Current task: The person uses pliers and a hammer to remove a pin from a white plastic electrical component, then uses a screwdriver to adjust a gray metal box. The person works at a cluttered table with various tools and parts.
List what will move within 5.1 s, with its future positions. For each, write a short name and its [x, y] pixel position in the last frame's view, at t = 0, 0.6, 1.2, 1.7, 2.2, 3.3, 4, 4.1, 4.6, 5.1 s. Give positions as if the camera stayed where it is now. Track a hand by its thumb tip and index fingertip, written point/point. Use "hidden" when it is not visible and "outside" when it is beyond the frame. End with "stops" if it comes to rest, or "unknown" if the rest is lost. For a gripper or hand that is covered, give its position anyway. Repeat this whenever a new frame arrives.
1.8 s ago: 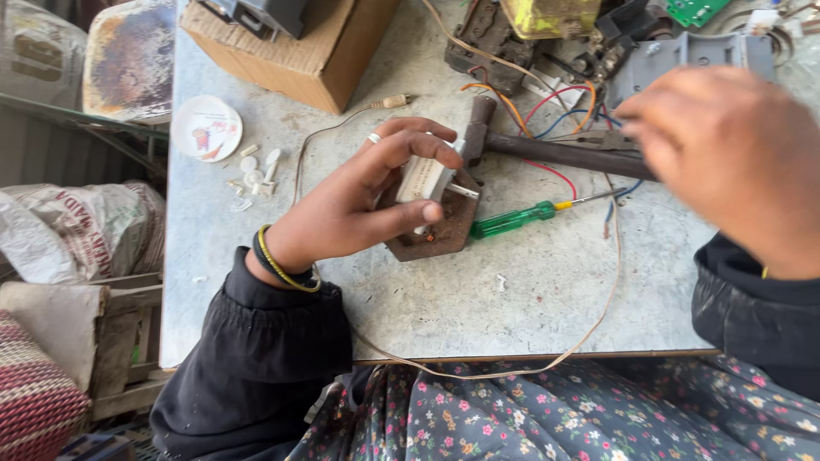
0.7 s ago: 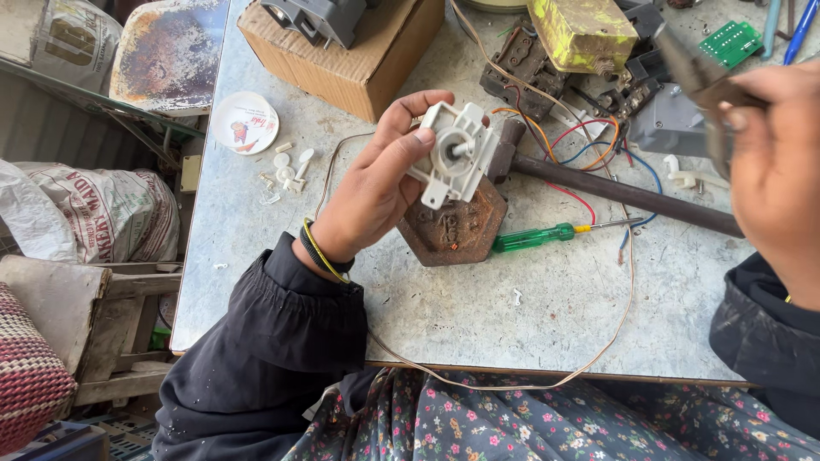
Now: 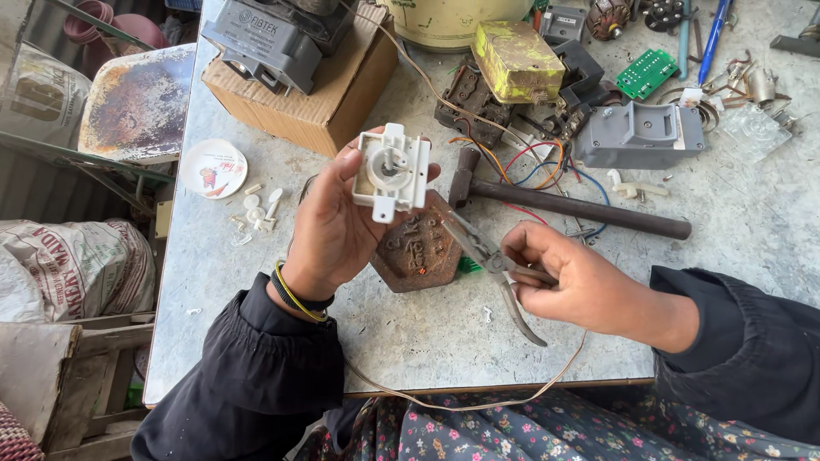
white plastic electrical component with pin: [391, 172] [420, 187] [437, 192] [436, 191] [441, 190] [439, 203] [445, 206] [441, 196] [407, 157] [404, 165]
metal long-nose pliers: [497, 264] [497, 250] [491, 245] [489, 249] [495, 254] [495, 259] [495, 259] [495, 252] [492, 238] [514, 213]
left hand: [353, 151]/[393, 131] [401, 187]/[400, 153] [431, 218]/[420, 169] [442, 227]/[422, 178] [444, 231]/[428, 181] [449, 239]/[422, 201] [457, 241]/[429, 204] [454, 233]/[421, 190] [391, 165]/[384, 117] [385, 164]/[394, 120]
right hand: [518, 295]/[504, 266] [501, 292]/[503, 257] [495, 296]/[495, 254] [500, 299]/[487, 253] [495, 336]/[495, 258] [491, 310]/[499, 254] [490, 298]/[495, 252] [486, 296]/[492, 245] [510, 278]/[495, 251] [504, 262]/[503, 237]

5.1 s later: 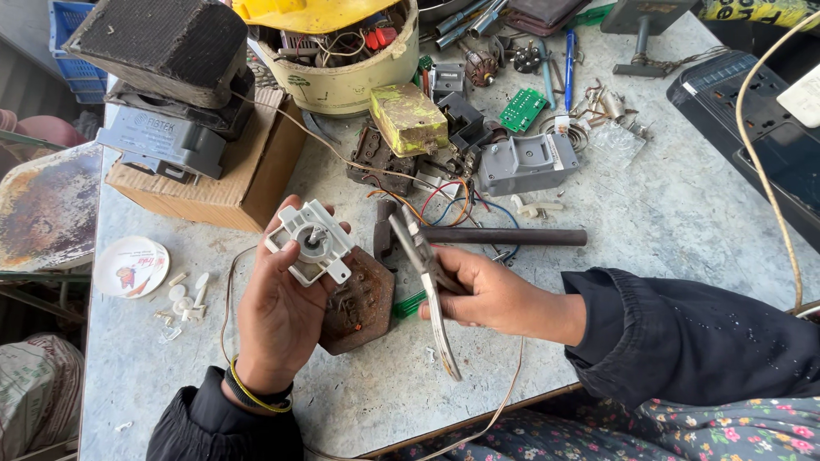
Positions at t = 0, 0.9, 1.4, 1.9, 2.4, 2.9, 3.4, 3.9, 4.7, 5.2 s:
white plastic electrical component with pin: [311, 242] [399, 277] [400, 281] [401, 282] [375, 266] [388, 299] [404, 315] [379, 305] [333, 248] [338, 252]
metal long-nose pliers: [427, 265] [446, 259] [452, 260] [453, 257] [433, 267] [428, 247] [406, 249] [453, 281] [440, 242] [435, 249]
left hand: [289, 246]/[296, 202] [405, 319]/[393, 233] [403, 322]/[389, 237] [401, 329]/[381, 230] [371, 297]/[355, 220] [365, 332]/[389, 240] [375, 349]/[400, 255] [346, 343]/[374, 239] [333, 295]/[299, 198] [348, 301]/[306, 207]
right hand: [425, 313]/[421, 289] [433, 285]/[426, 276] [441, 285]/[432, 274] [444, 281]/[435, 268] [440, 297]/[433, 271] [449, 270]/[433, 259] [443, 322]/[414, 295] [472, 296]/[438, 273] [475, 299]/[462, 271] [458, 288]/[459, 268]

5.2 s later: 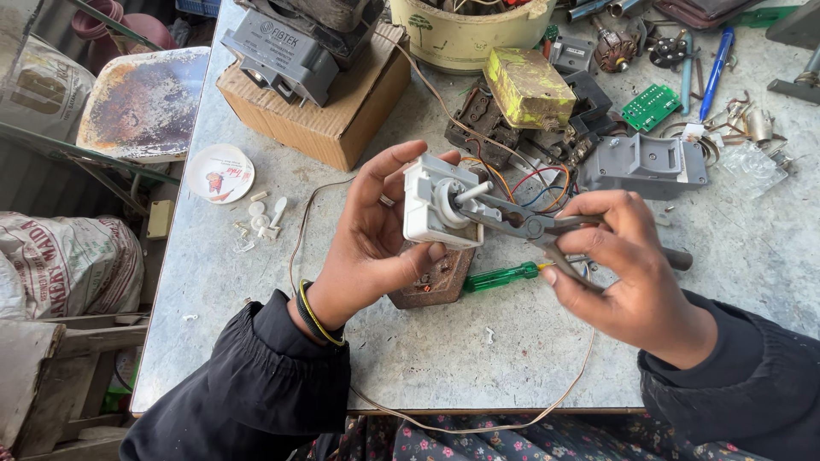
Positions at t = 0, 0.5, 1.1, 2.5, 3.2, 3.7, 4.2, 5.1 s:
white plastic electrical component with pin: [443, 202] [448, 209] [447, 212] [448, 220] stops
left hand: [441, 255]/[421, 146] [444, 261]/[428, 166] [441, 264]/[430, 169] [442, 268]/[428, 173] [452, 273]/[434, 179] [452, 267]/[432, 177] [455, 270]/[433, 184] [454, 263]/[429, 174]
right hand: [546, 274]/[557, 253] [556, 264]/[564, 241] [560, 262]/[590, 237] [552, 265]/[550, 216] [555, 260]/[547, 214] [555, 262]/[546, 220] [553, 256]/[550, 212] [546, 257]/[542, 211]

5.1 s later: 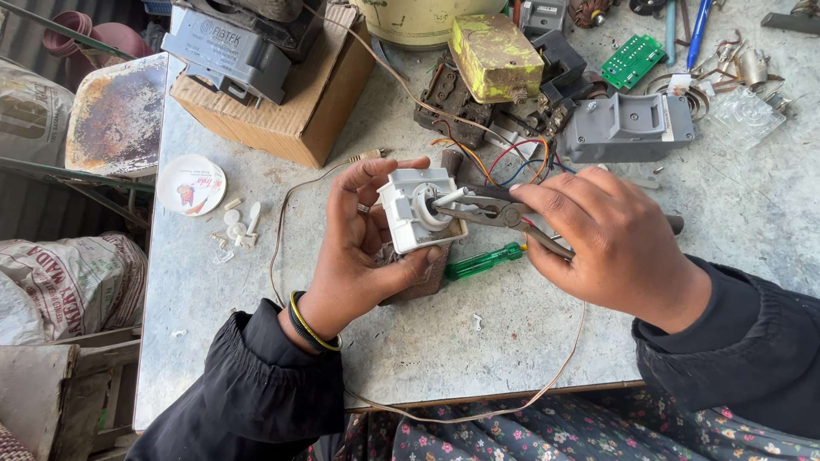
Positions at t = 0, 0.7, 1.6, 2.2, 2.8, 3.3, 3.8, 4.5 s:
metal long-nose pliers: [509, 214] [506, 221] [498, 223] stops
left hand: [431, 257]/[392, 167] [421, 250]/[405, 149] [423, 238]/[401, 149] [429, 246]/[410, 155] [435, 248]/[410, 159] [435, 250]/[407, 162] [438, 249]/[404, 172] [441, 252]/[399, 183]
right hand: [531, 237]/[518, 191] [515, 273]/[505, 191] [506, 285]/[498, 198] [506, 287]/[501, 200] [513, 267]/[515, 213] [513, 265]/[517, 217] [513, 253]/[512, 205] [514, 254]/[515, 206]

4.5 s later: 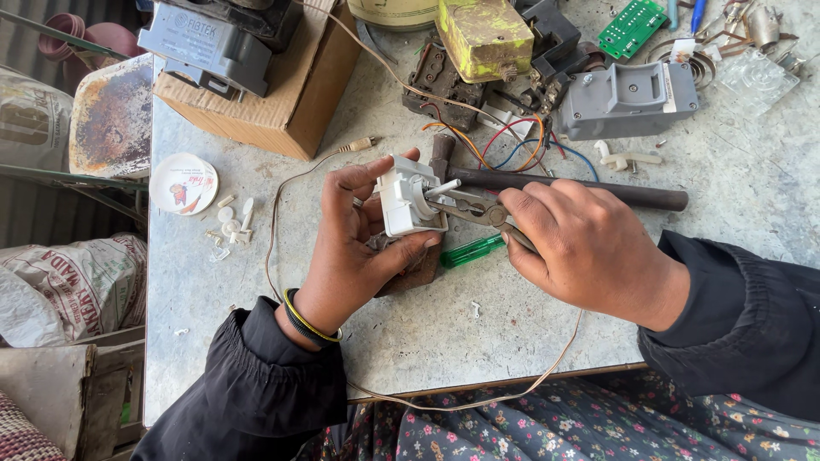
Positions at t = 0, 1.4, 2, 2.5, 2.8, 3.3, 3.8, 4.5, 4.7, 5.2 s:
white plastic electrical component with pin: [413, 200] [371, 195] [371, 195] [364, 199] [365, 196] [374, 208] [382, 220] [388, 231] [376, 237] [393, 232]
metal long-nose pliers: [495, 215] [514, 281] [617, 147] [599, 161] [601, 157] [588, 171] [515, 263] [514, 261] [518, 265] [512, 271]
left hand: [434, 244]/[386, 174] [336, 185]/[354, 127] [335, 178]/[368, 140] [345, 183]/[356, 154] [337, 175]/[359, 151] [345, 188]/[366, 162] [356, 190]/[395, 165] [375, 213]/[404, 175] [373, 219]/[404, 173] [374, 207]/[413, 182]
right hand: [510, 242]/[508, 193] [556, 283]/[522, 259] [630, 162]/[625, 134] [629, 168]/[622, 150] [632, 156]/[627, 143] [611, 197]/[581, 174] [535, 276]/[515, 285] [529, 294]/[514, 289] [528, 299]/[516, 293] [531, 277]/[511, 290]

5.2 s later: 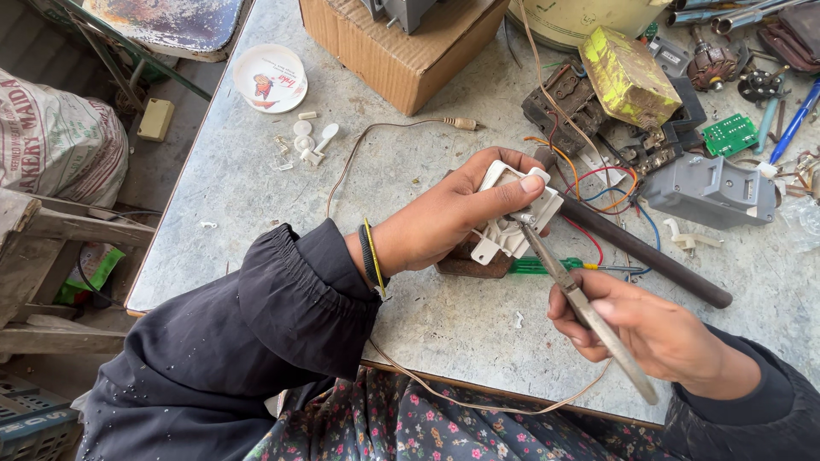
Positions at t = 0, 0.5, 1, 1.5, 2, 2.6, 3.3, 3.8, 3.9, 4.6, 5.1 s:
white plastic electrical component with pin: [515, 211] [515, 217] [511, 231] [514, 234] [518, 238] [523, 223] [513, 203] [584, 260] [588, 260] [549, 190] [551, 202]
metal long-nose pliers: [573, 292] [572, 293] [560, 303] [556, 291] [557, 295] [577, 270] [541, 278] [598, 260] [608, 255] [574, 279] [558, 280]
left hand: [533, 180]/[543, 176] [542, 197]/[540, 189] [545, 226]/[539, 212] [552, 227]/[544, 213] [552, 240]/[541, 222] [537, 185]/[539, 192] [535, 202]/[529, 159] [588, 279]/[614, 232] [587, 291]/[617, 230] [533, 191]/[551, 150] [536, 198]/[562, 166]
right hand: [599, 303]/[556, 309] [578, 356]/[546, 317] [564, 373]/[539, 330] [555, 323]/[533, 309] [550, 322]/[551, 305] [577, 289]/[588, 271] [563, 332]/[534, 276] [557, 291]/[567, 249] [562, 288]/[579, 250] [561, 328]/[548, 285] [554, 353]/[545, 316]

